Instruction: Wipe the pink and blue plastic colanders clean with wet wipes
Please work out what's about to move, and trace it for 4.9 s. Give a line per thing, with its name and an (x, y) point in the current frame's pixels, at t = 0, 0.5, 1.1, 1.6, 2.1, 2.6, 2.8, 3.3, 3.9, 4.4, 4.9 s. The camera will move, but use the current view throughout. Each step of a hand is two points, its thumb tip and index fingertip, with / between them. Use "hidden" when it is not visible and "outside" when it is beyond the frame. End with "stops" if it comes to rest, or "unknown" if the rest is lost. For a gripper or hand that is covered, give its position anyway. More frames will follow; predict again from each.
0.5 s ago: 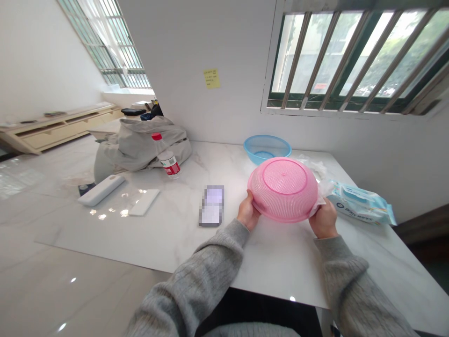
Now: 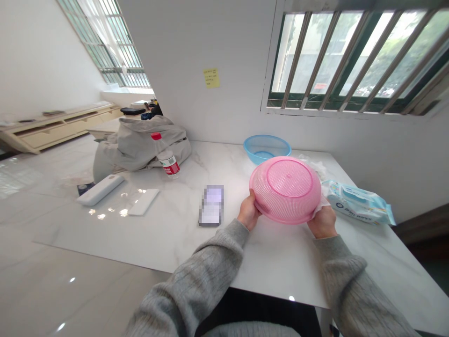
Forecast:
pink plastic colander: (286, 190) (287, 191) (285, 191) (283, 197) (282, 202) (289, 190) (290, 187) (286, 191) (284, 199) (289, 185) (286, 190)
white wet wipe: (323, 203) (324, 205) (322, 206) (322, 208) (322, 212) (327, 205) (325, 205) (322, 207) stops
left hand: (252, 187)/(264, 192) (252, 189)/(264, 191) (249, 187)/(261, 189) (246, 184)/(255, 190) (247, 184)/(253, 191) (251, 189)/(264, 194) (261, 192)/(273, 197) (252, 189)/(262, 192) (247, 186)/(256, 189) (258, 191)/(269, 195) (251, 191)/(263, 192)
right hand: (320, 191)/(316, 185) (322, 189)/(313, 184) (321, 190)/(315, 183) (317, 191)/(310, 183) (315, 191)/(307, 186) (324, 189)/(318, 183) (324, 189)/(319, 183) (321, 190)/(315, 183) (318, 191)/(312, 185) (323, 190)/(318, 183) (322, 190)/(317, 182)

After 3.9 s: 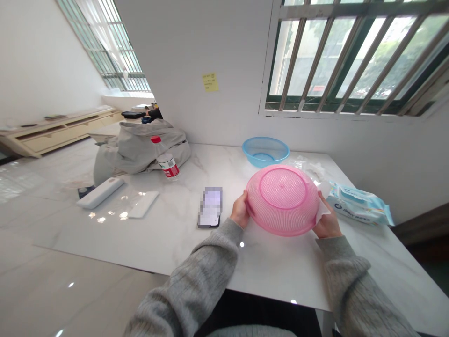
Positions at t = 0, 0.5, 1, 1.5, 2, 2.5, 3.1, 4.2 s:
pink plastic colander: (283, 200) (287, 187) (284, 192) stops
left hand: (246, 188)/(254, 190) (257, 193)/(268, 197) (250, 193)/(262, 194) stops

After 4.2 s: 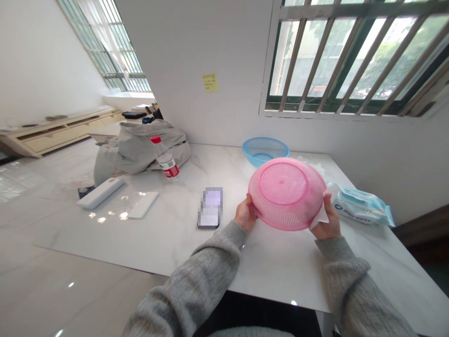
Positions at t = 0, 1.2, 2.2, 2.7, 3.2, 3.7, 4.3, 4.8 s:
pink plastic colander: (287, 194) (284, 193) (287, 194) (290, 193) (290, 194) (288, 195) (284, 197) (282, 203)

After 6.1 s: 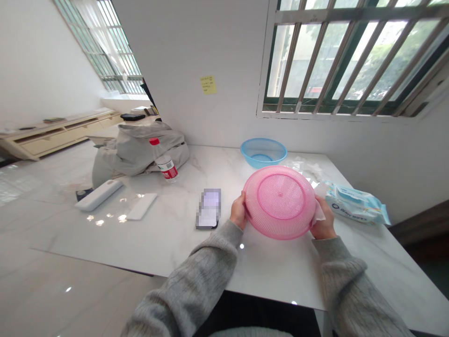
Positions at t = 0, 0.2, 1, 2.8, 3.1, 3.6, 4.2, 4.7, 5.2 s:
pink plastic colander: (280, 203) (279, 202) (278, 205) (296, 188) (294, 191) (292, 192) (296, 189) (291, 193) (297, 189)
white wet wipe: (319, 213) (318, 213) (316, 213) (329, 214) stops
left hand: (244, 190)/(253, 192) (243, 190)/(252, 192) (244, 188)/(250, 193) (269, 201)/(277, 202) (265, 198)/(270, 203) (252, 190)/(270, 197) (265, 201)/(271, 204) (253, 189)/(259, 198) (266, 201)/(270, 204)
right hand: (312, 195)/(311, 196) (312, 192)/(308, 192) (311, 191)/(306, 192) (326, 195)/(325, 191) (326, 195)/(321, 190) (321, 196)/(318, 195) (323, 196)/(320, 190) (322, 194)/(318, 193) (324, 195)/(321, 190)

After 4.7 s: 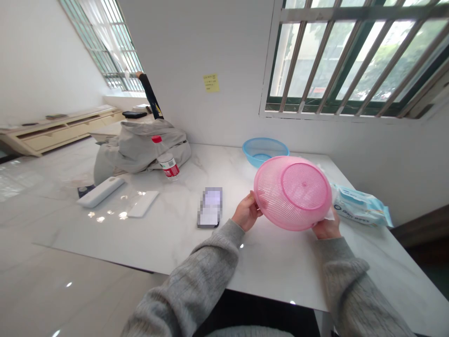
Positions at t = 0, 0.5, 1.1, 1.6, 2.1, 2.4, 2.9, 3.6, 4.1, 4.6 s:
pink plastic colander: (293, 193) (298, 189) (303, 187) (299, 190) (299, 190) (293, 189) (285, 205) (291, 195) (295, 194) (296, 193)
left hand: (254, 189)/(261, 197) (268, 201)/(271, 204) (260, 197)/(280, 205) (256, 191)/(271, 203) (262, 194)/(276, 203) (262, 196)/(274, 204) (248, 187)/(256, 194) (255, 192)/(264, 197) (263, 195)/(267, 197) (260, 195)/(266, 199)
right hand: (324, 195)/(320, 194) (326, 196)/(322, 190) (331, 195)/(323, 189) (323, 196)/(318, 191) (323, 198)/(323, 196) (326, 195)/(322, 194) (312, 194)/(311, 195) (323, 198)/(323, 194) (330, 197)/(327, 193) (334, 196)/(329, 190)

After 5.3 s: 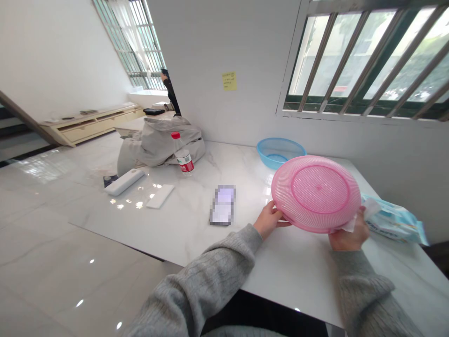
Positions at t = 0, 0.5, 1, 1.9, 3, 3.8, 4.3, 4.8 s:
pink plastic colander: (316, 194) (306, 201) (307, 195) (305, 196) (309, 190) (314, 187) (312, 198) (314, 197)
white wet wipe: (349, 226) (345, 222) (341, 223) (338, 225) (342, 225) (344, 225) hidden hidden
left hand: (290, 210)/(287, 205) (276, 203)/(274, 203) (278, 198)/(286, 206) (270, 195)/(280, 196) (275, 195)/(280, 202) (279, 201)/(283, 199) (286, 209)/(290, 205) (284, 213)/(293, 209)
right hand: (362, 206)/(355, 202) (345, 203)/(343, 200) (349, 204)/(345, 201) (345, 202)/(338, 192) (347, 201)/(340, 195) (345, 200)/(341, 193) (347, 207)/(351, 205) unknown

